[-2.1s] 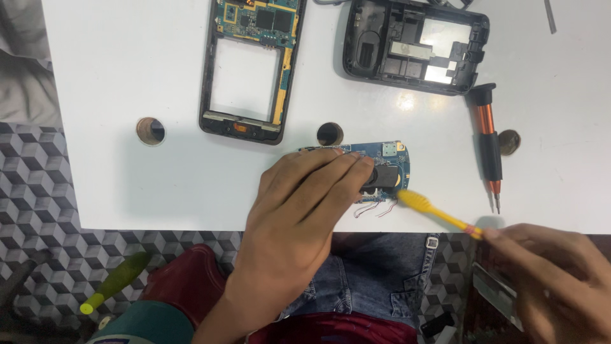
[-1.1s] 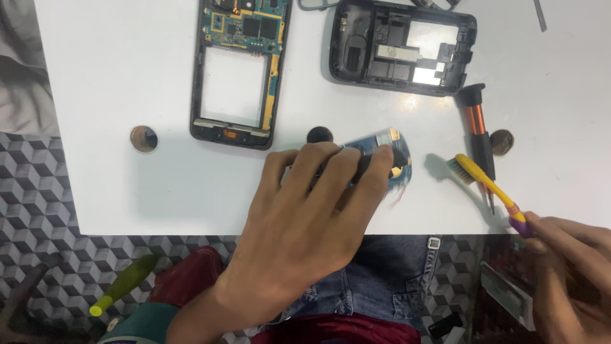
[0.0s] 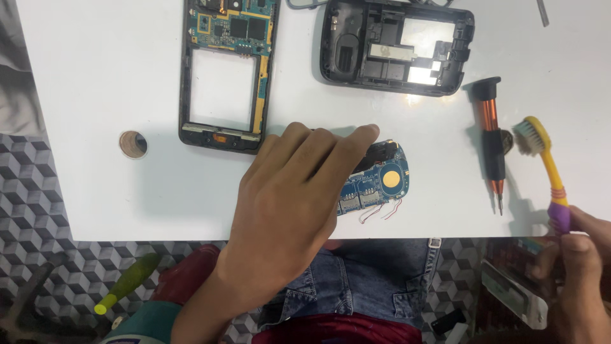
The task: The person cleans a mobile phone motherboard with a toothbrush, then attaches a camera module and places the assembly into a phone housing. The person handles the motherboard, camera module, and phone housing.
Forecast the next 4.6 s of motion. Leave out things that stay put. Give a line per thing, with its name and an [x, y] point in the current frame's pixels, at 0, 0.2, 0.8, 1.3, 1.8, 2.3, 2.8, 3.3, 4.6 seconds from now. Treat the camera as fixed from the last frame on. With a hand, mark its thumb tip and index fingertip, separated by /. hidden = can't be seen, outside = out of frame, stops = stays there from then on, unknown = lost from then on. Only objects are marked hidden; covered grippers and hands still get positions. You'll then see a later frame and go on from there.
yellow and purple toothbrush: [559, 196] [510, 228] [578, 219] [571, 120] [558, 121] stops
blue phone motherboard: [357, 183] [357, 184] [358, 181] [353, 185] [352, 195] [354, 206] [358, 200] [360, 198] [361, 193]
black speaker module: [378, 154] [374, 158] [379, 183] [375, 178] [364, 187] [394, 188] stops
left hand: [328, 178]/[368, 125] [366, 177]/[368, 135] [367, 224]/[366, 177] [377, 245]/[359, 182] [335, 253]/[315, 194] [350, 254]/[319, 191] [349, 252]/[322, 194] [394, 275]/[343, 181] [398, 250]/[387, 170]
right hand: [569, 234]/[543, 219] [508, 246]/[509, 232] [529, 260]/[522, 240] [574, 173]/[583, 159] [348, 210]/[379, 169] [386, 210]/[426, 170] [392, 206]/[433, 164] [393, 213]/[439, 170] [424, 221]/[431, 184]

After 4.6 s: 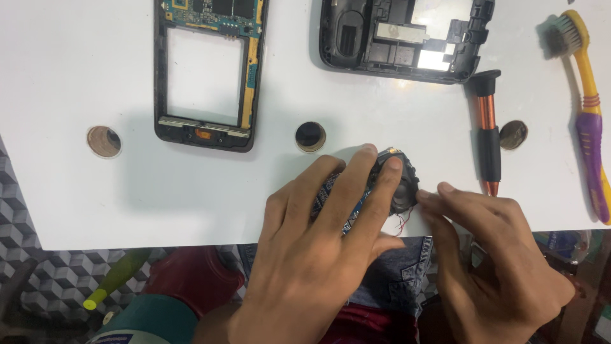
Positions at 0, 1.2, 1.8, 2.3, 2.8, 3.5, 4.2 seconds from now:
blue phone motherboard: [363, 193] [392, 191] [403, 193] [368, 166] [361, 165] [352, 168] [353, 168]
black speaker module: [404, 184] hidden hidden [420, 179] [412, 177] [404, 182] [405, 188]
left hand: [403, 255]/[394, 169] [412, 205]/[414, 163] [410, 205]/[416, 176] [404, 213]/[405, 197] [393, 232]/[389, 201] [369, 229]/[379, 203] [393, 217]/[403, 184]
right hand: [432, 223]/[442, 184] [441, 191]/[444, 161] [443, 197]/[453, 173] [440, 205]/[441, 182] [463, 231]/[442, 174] [434, 229]/[419, 203] [424, 247]/[413, 214]

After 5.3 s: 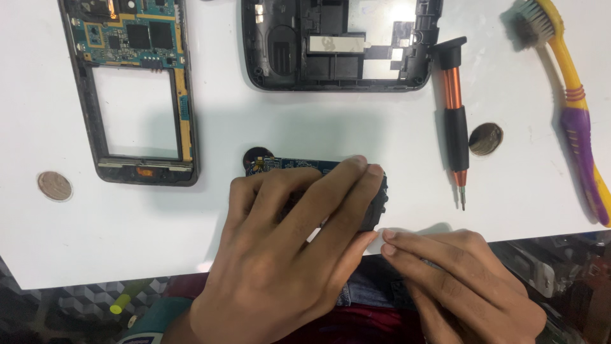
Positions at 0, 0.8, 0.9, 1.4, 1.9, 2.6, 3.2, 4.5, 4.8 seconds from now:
blue phone motherboard: [315, 189] [316, 189] [316, 189] [314, 189] [315, 187] [317, 188] [316, 180] [335, 186] [337, 184]
black speaker module: [376, 203] [377, 200] [377, 200] [374, 205] [377, 208] [380, 206] [377, 188] [388, 191] [387, 191]
left hand: [372, 237]/[371, 177] [371, 234]/[366, 176] [373, 235]/[368, 176] [367, 243]/[378, 167] [367, 233]/[378, 168] [372, 237]/[376, 174] [365, 272]/[361, 167] [343, 240]/[335, 228] [342, 213]/[342, 194]
right hand: [399, 266]/[391, 249] [399, 242]/[393, 211] [401, 242]/[393, 212] [398, 223]/[390, 196] [396, 233]/[394, 203] [399, 245]/[391, 207] [383, 241]/[419, 185] [399, 228]/[403, 199] [399, 232]/[399, 201]

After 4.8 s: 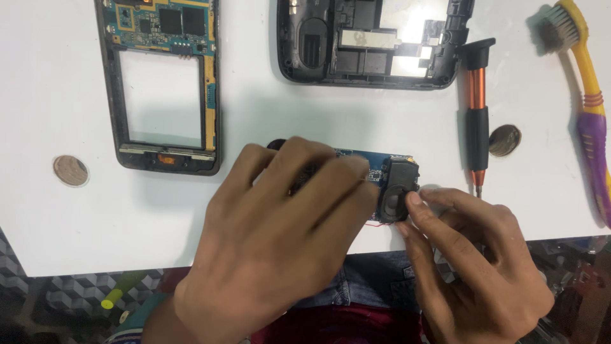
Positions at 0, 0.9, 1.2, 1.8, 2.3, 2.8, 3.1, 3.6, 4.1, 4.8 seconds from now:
blue phone motherboard: [351, 180] [345, 185] [343, 187] [342, 188] [338, 192] [341, 187] [350, 182] [325, 204] [328, 205] [334, 229]
black speaker module: [398, 190] [400, 193] [397, 194] [397, 196] [391, 202] [396, 200] [408, 187] [376, 215] [383, 211] hidden
black phone back housing: [373, 37] [373, 37] [373, 37] [373, 37] [373, 37] [373, 37] [373, 37] [373, 37] [368, 38] [399, 204]
left hand: [359, 207]/[360, 188] [369, 263]/[365, 246] [383, 266]/[370, 251] [399, 271]/[403, 256] [387, 298]/[385, 265] [397, 291]/[401, 264] [362, 234]/[391, 212] [359, 261]/[375, 217] [377, 248]/[359, 192] [374, 339]/[355, 201]
right hand: [407, 232]/[410, 201] [414, 239]/[423, 203] [413, 236]/[418, 209] [412, 240]/[418, 208] [420, 249]/[413, 215] [430, 251]/[417, 215] [428, 254]/[418, 228] [467, 254]/[445, 218] [378, 120]/outside [396, 255]/[410, 109]

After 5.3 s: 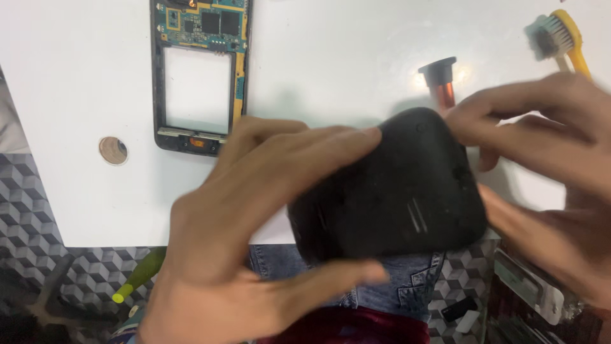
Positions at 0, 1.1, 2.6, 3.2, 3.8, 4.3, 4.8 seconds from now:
blue phone motherboard: [351, 196] [351, 196] [351, 196] [345, 175] [358, 182] [342, 182] [342, 179]
black speaker module: hidden hidden [388, 199] [396, 180] [399, 189] [390, 193] [392, 191]
black phone back housing: [390, 189] [358, 166] [350, 165] [333, 90] [338, 97] [333, 91] [337, 84]
left hand: [380, 288]/[372, 139] [353, 225]/[385, 146] [353, 188]/[341, 124] [323, 118]/[323, 61] [359, 229]/[347, 191] [282, 172]/[259, 142] [266, 129]/[258, 111]
right hand: [435, 190]/[435, 120] [428, 228]/[415, 183] [410, 233]/[420, 126] [403, 217]/[456, 133] [407, 232]/[433, 152] [374, 239]/[406, 143] [380, 229]/[402, 127]

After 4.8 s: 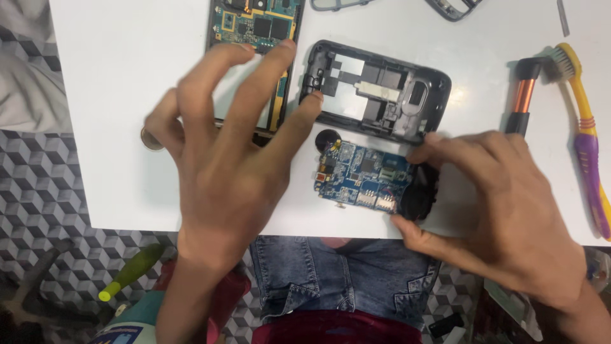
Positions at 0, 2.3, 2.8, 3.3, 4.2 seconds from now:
blue phone motherboard: [374, 178] [387, 190] [387, 190] [387, 190] [384, 196]
black speaker module: [420, 191] [434, 189] stops
phone screen assembly with orange flex cable: hidden hidden [594, 60] [421, 239] [306, 197]
left hand: [305, 127]/[302, 109] [341, 194]/[323, 154] [356, 243]/[330, 196] [378, 320]/[308, 235] [285, 202]/[266, 154]

